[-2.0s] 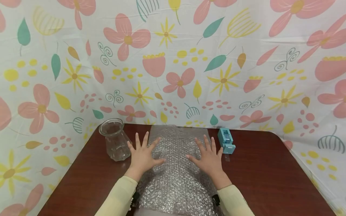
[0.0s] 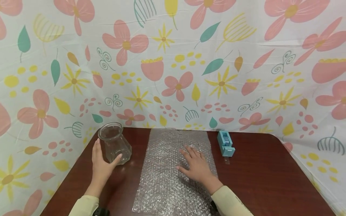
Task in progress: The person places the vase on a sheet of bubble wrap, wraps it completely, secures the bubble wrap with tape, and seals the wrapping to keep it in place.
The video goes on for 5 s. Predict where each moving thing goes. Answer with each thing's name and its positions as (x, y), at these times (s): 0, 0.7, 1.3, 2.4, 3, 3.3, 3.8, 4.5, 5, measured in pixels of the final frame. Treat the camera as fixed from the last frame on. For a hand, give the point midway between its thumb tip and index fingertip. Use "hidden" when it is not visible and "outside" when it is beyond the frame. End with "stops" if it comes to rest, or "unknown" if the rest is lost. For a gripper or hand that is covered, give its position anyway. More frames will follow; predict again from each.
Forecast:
clear glass vase: (115, 144) (115, 144) (115, 144) (120, 143) (125, 141) (131, 141) (144, 149) (164, 164) (172, 167)
left hand: (116, 147) (117, 145) (120, 144) (124, 144) (128, 144) (133, 145) (143, 152) (168, 165) (176, 168)
right hand: (185, 158) (184, 160) (187, 164) (187, 162) (190, 161) (192, 158) (193, 157) (176, 165) (181, 168)

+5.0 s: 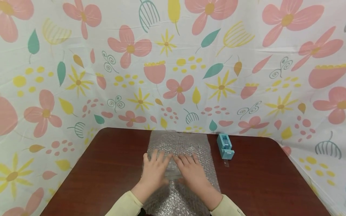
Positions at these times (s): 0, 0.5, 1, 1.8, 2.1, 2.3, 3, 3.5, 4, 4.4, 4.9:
clear glass vase: (172, 168) (175, 168) (175, 174) (176, 184) (177, 184) (177, 185) (177, 184) (177, 184) (177, 182) stops
left hand: (176, 169) (179, 165) (175, 177) (175, 184) (175, 185) (175, 185) (176, 184) (178, 187) (178, 184) stops
right hand: (181, 169) (186, 167) (190, 176) (190, 185) (189, 186) (189, 186) (190, 185) (190, 184) (194, 202) (194, 204) (192, 205)

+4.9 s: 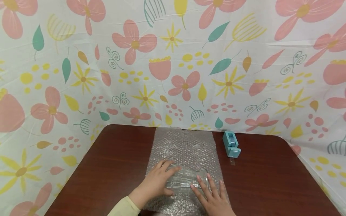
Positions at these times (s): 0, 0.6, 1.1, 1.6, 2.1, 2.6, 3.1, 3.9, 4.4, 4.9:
sheet of bubble wrap: (183, 170) (183, 168) (184, 166) (184, 164) (184, 162) (184, 162) stops
left hand: (184, 180) (184, 181) (183, 180) (188, 183) (187, 179) (189, 177) (188, 170) (188, 168) (188, 167) (187, 165)
right hand: (197, 204) (202, 191) (201, 181) (201, 178) (201, 175) (201, 174) (199, 177) (196, 180) (194, 185) (198, 183)

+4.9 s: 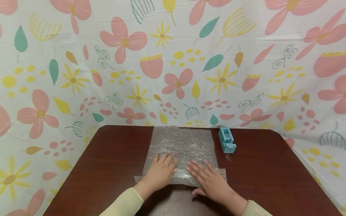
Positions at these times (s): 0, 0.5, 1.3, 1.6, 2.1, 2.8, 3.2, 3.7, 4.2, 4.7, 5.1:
clear glass vase: (179, 172) (179, 172) (178, 178) (178, 179) (178, 179) (178, 177) (178, 177) (178, 176) stops
sheet of bubble wrap: (181, 158) (181, 159) (180, 164) (179, 166) (179, 166) (179, 166) stops
left hand: (183, 164) (183, 166) (182, 169) (181, 168) (188, 176) (182, 179) (183, 179) (182, 178) (182, 176) stops
right hand: (194, 181) (190, 169) (189, 171) (188, 172) (188, 170) (188, 168) (189, 168) (189, 167) (193, 156) (195, 166) (196, 181)

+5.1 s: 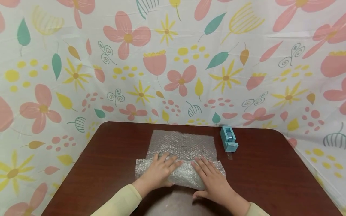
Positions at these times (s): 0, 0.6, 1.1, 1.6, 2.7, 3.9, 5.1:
sheet of bubble wrap: (182, 161) (181, 161) (182, 161) (182, 167) (183, 166) (183, 167) (182, 170)
left hand: (184, 173) (185, 171) (185, 171) (185, 174) (190, 162) (186, 174) (186, 176)
right hand: (197, 179) (198, 174) (198, 172) (197, 177) (196, 177) (197, 174) (196, 177)

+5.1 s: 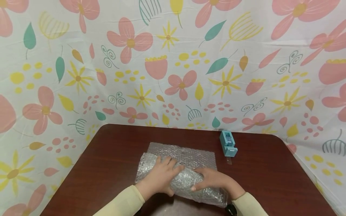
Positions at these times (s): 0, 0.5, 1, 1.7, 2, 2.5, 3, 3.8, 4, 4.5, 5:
clear glass vase: (182, 181) (183, 179) (183, 178) (183, 176) (183, 176) (182, 176) (182, 177) (183, 170) (184, 167) stops
sheet of bubble wrap: (182, 174) (183, 173) (183, 172) (183, 172) (183, 172) (182, 171) (181, 172) (183, 169) stops
left hand: (185, 180) (186, 178) (185, 177) (186, 174) (186, 174) (185, 175) (186, 176) (185, 167) (185, 164) (186, 161) (186, 160)
right hand: (195, 180) (196, 174) (197, 164) (199, 158) (204, 157) (197, 179) (197, 178) (198, 172) (198, 170) (198, 167) (198, 166)

